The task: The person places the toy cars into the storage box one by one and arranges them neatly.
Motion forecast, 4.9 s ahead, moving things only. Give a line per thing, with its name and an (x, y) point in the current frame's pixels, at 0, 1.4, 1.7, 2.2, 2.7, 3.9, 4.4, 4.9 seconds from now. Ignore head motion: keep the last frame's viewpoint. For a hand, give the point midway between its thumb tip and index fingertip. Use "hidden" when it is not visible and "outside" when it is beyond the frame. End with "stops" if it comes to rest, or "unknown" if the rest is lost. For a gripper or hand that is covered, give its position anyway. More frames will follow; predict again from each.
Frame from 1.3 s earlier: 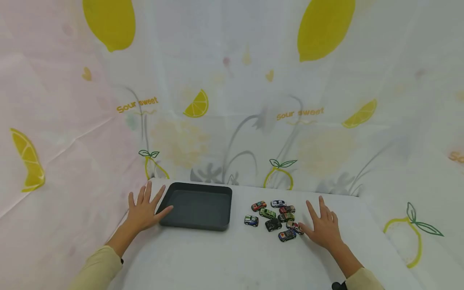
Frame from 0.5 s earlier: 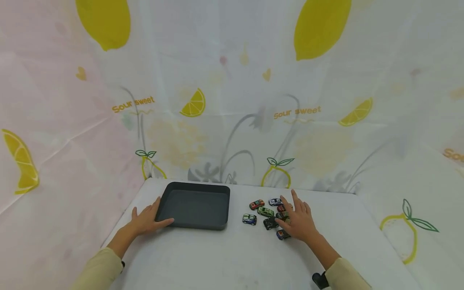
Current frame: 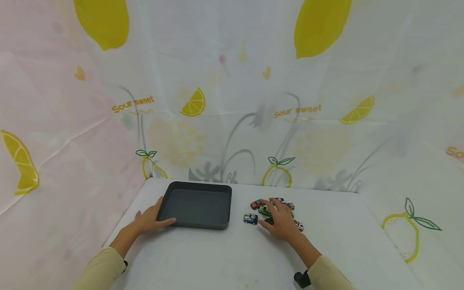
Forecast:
blue and white toy car with green markings: (250, 218) (250, 219) (252, 216) (244, 202) (208, 203) (177, 212) stops
right hand: (257, 212) (245, 221) (249, 217) (240, 203) (204, 205) (173, 214) stops

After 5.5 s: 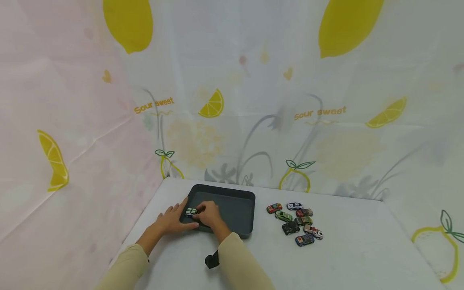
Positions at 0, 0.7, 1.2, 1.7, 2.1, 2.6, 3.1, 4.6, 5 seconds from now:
right hand: (190, 214) (189, 206) (210, 191) (249, 190) (280, 193) (308, 197) (323, 205) (317, 209) (312, 209)

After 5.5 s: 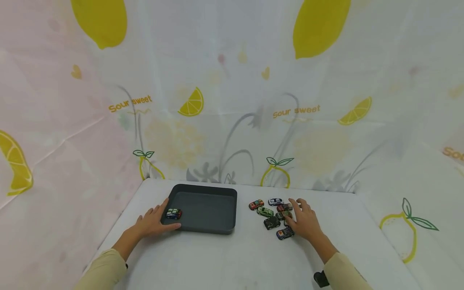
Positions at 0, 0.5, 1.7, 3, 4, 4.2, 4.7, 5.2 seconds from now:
olive green toy car: (283, 216) (283, 214) (283, 208) (239, 201) (210, 201) (207, 204) (197, 205) (190, 202)
right hand: (285, 209) (279, 216) (279, 211) (231, 203) (203, 203) (200, 206) (190, 208) (184, 205)

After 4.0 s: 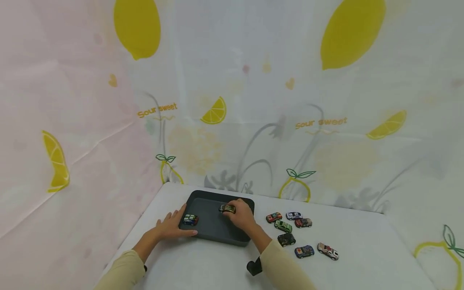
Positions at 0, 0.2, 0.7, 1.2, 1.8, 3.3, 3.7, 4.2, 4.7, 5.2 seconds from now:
olive green toy car: (228, 209) (224, 211) (214, 212) (207, 208) (199, 210) stops
right hand: (221, 211) (217, 213) (208, 214) (202, 210) (195, 212) stops

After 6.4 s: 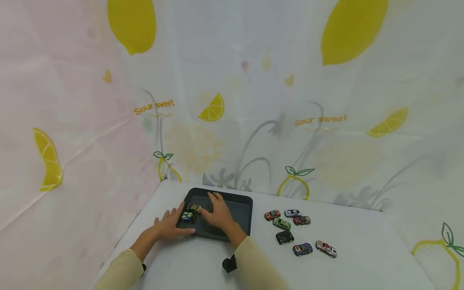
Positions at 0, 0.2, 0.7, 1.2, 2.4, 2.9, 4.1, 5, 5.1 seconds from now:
right hand: (200, 201) (206, 198) (233, 194) (262, 197) (278, 209) (275, 218) (273, 225) stops

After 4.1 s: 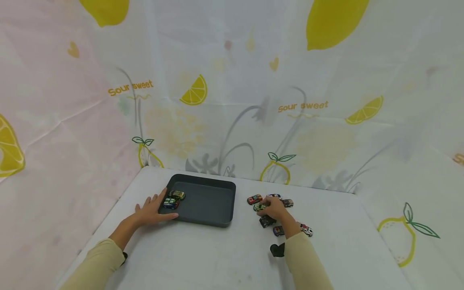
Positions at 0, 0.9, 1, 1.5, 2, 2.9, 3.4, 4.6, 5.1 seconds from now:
lime green toy car: (260, 207) (258, 207) (259, 207) (258, 208) (258, 209) (255, 206) (248, 198) (237, 196) (229, 194)
right hand: (255, 211) (255, 211) (255, 211) (255, 212) (254, 212) (253, 209) (246, 201) (234, 199) (226, 197)

